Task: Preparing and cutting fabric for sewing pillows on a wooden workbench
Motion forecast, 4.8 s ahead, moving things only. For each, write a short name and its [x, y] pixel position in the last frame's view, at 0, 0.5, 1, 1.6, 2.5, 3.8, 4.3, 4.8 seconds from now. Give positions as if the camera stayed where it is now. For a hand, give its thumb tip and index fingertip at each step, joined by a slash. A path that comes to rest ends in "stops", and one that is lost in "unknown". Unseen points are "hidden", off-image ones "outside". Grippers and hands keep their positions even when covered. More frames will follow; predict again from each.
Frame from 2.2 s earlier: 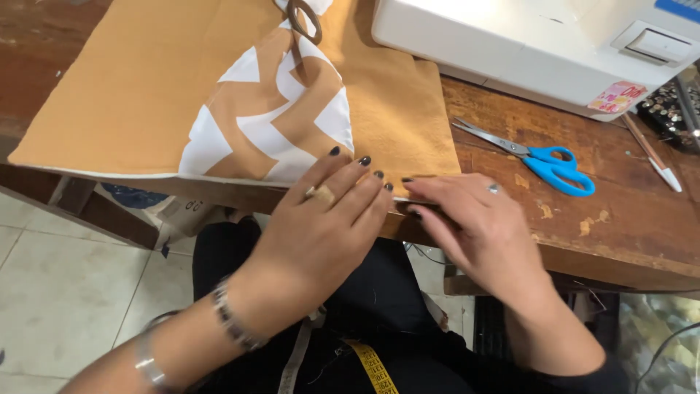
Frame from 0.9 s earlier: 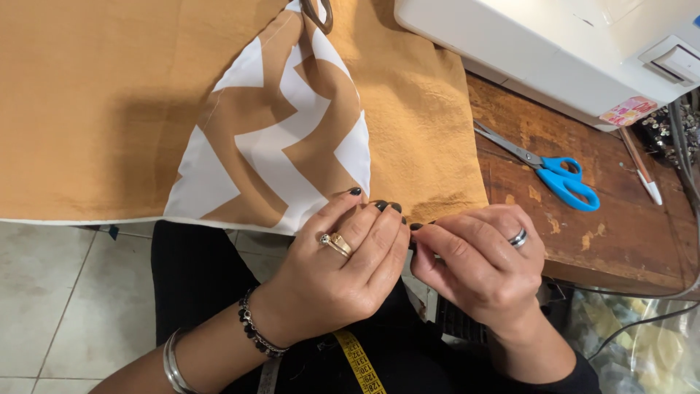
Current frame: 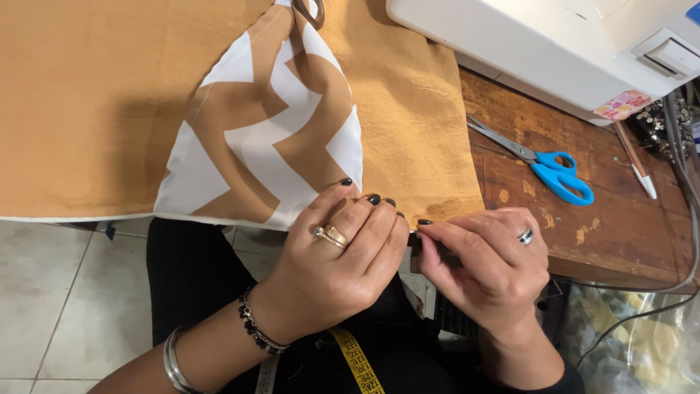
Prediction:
mustard pillow cover with chevron bow and white back: [235, 74] [243, 76] [262, 74] [267, 75] [258, 77] [285, 73] [284, 65] [280, 94]
left hand: [399, 226]/[399, 223] [402, 223]/[402, 225] [434, 232]/[424, 226] [423, 241]/[418, 234] [423, 242]/[416, 235] [448, 270]/[444, 259] [453, 250]/[452, 240] [437, 244]/[429, 244]
right hand: [424, 227]/[429, 230] [471, 310]/[475, 312] [443, 229]/[445, 228] [465, 251]/[471, 248] [500, 256]/[495, 275] [467, 245]/[488, 241] [454, 238]/[457, 229] [488, 247]/[483, 238]

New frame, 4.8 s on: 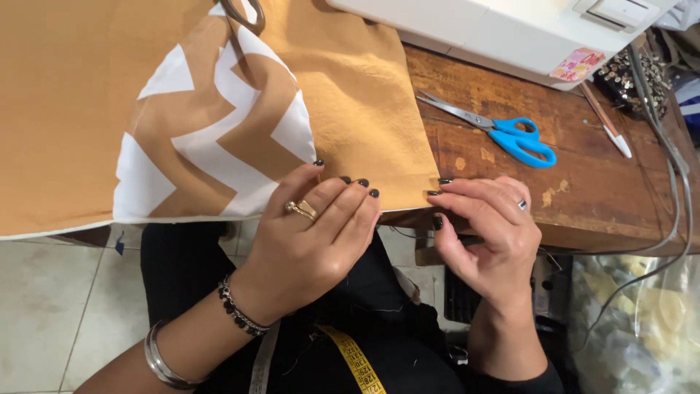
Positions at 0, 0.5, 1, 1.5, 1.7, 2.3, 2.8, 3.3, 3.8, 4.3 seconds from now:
mustard pillow cover with chevron bow and white back: [197, 71] [196, 77] [192, 77] [206, 80] [214, 88] [206, 88] [207, 91] [204, 96] [223, 102] [215, 111]
blue-handled scissors: [495, 130] [495, 130] [495, 130] [495, 130] [495, 130] [495, 130] [495, 130] [500, 134] [514, 145] [565, 190]
left hand: [377, 206]/[371, 207] [364, 203]/[369, 202] [363, 212]/[355, 210] [316, 211]/[314, 208] [332, 209]/[333, 209] [315, 207]/[308, 206] [306, 270]/[311, 254] [304, 228]/[322, 228] [320, 223]/[328, 228] [324, 215]/[325, 239]
right hand: [439, 211]/[433, 202] [428, 201]/[421, 200] [406, 208]/[404, 207] [456, 184]/[444, 190] [484, 180]/[465, 176] [346, 218]/[352, 216] [349, 281]/[357, 274] [543, 151]/[526, 126] [548, 177]/[529, 135] [585, 234]/[581, 190]

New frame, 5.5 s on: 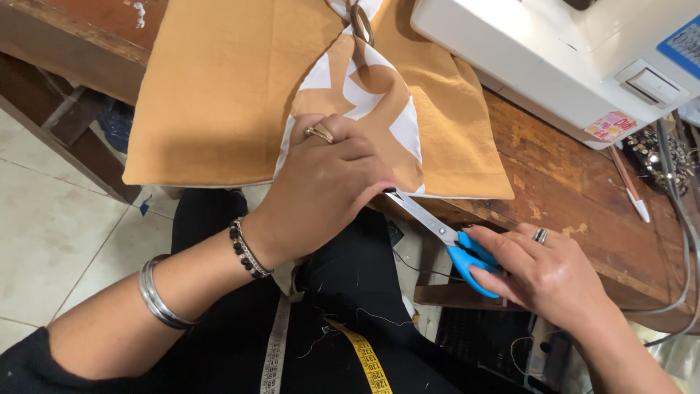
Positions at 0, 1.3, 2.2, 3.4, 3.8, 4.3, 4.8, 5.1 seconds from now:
mustard pillow cover with chevron bow and white back: [323, 60] [322, 54] [323, 56] [316, 67] [297, 72] [272, 64] [284, 73] [288, 76]
blue-handled scissors: [454, 241] [451, 234] [449, 232] [495, 216] [534, 173] [525, 170] stops
left hand: [394, 181]/[382, 188] [390, 177]/[380, 198] [380, 173]/[377, 189] [277, 216]/[284, 200] [227, 186]/[257, 201] [166, 180]/[200, 209] [245, 218]/[260, 213] [283, 209]/[292, 204]
right hand: [471, 263]/[475, 231] [470, 251]/[471, 225] [469, 251]/[467, 223] [509, 244]/[517, 208] [568, 188]/[546, 167] [368, 197]/[359, 197] [333, 214]/[337, 193] [302, 193]/[302, 188]

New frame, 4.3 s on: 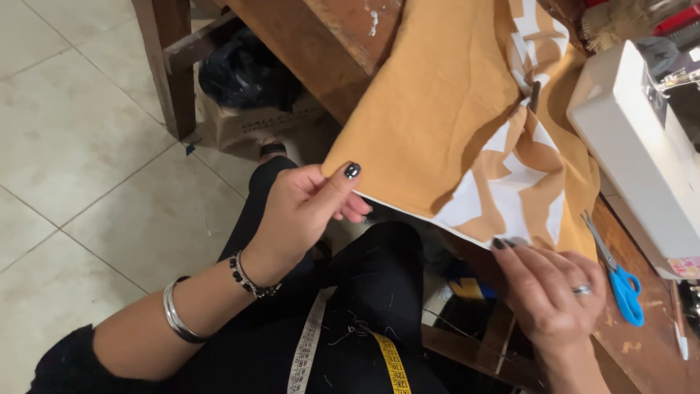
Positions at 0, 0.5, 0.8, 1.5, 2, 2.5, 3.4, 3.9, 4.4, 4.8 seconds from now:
mustard pillow cover with chevron bow and white back: [487, 109] [494, 121] [493, 124] [499, 123] [517, 120] [528, 122] [518, 112] [512, 106] stops
left hand: [358, 173]/[365, 207] [403, 231]/[404, 227] [438, 235]/[440, 232] [412, 239]/[412, 238] [467, 226]/[454, 228] [460, 201]/[440, 218] [409, 198]/[405, 191] [413, 181]/[405, 184] [422, 194]/[411, 196] [421, 190]/[423, 192]
right hand: [508, 251]/[500, 249] [474, 255]/[498, 242] [452, 225]/[461, 223] [459, 227]/[467, 221] [464, 226]/[467, 220] [461, 223]/[464, 219] [469, 221]/[469, 219] [464, 206]/[460, 201] [498, 208]/[496, 215] [451, 228]/[488, 208]

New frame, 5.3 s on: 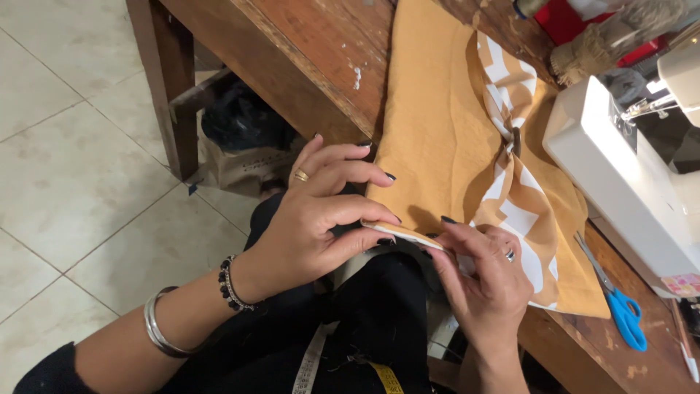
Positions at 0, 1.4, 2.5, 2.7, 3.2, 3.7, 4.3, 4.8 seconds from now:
mustard pillow cover with chevron bow and white back: [481, 153] [500, 165] [476, 150] [480, 141] [449, 101] [513, 107] [441, 110] [421, 109]
left hand: [387, 228]/[390, 229] [357, 286]/[365, 279] [283, 219]/[304, 205] [261, 149]/[279, 152] outside [383, 288]/[393, 255] [230, 180]/[233, 190] [203, 134]/[214, 130]
right hand: [430, 249]/[452, 225] [494, 289]/[483, 295] [515, 309]/[526, 286] [536, 324]/[533, 307] [488, 296]/[478, 290] [487, 317]/[460, 310] [514, 214]/[507, 195] [578, 183]/[580, 183]

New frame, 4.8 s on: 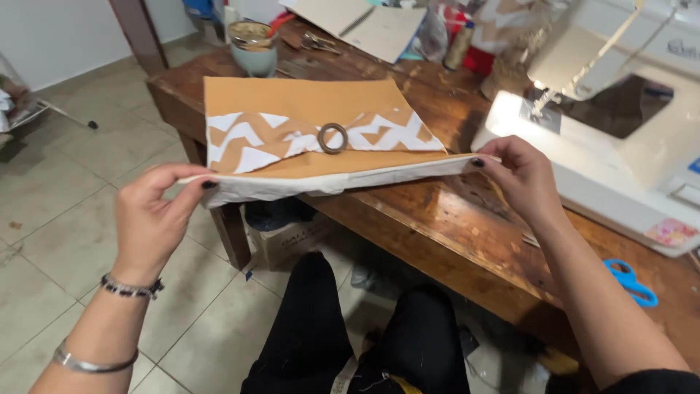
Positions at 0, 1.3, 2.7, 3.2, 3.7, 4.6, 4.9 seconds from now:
mustard pillow cover with chevron bow and white back: [323, 137] [361, 145] [358, 137] [387, 145] [373, 159] [352, 143] [358, 172]
left hand: [203, 177]/[208, 174] [362, 60]/[375, 44] outside [387, 48]/outside [390, 72]/[381, 66] [417, 243]/[412, 240] [379, 289]/[373, 279]
right hand: [478, 157]/[480, 156] [422, 130]/[422, 92] outside [542, 66]/[536, 70] unknown

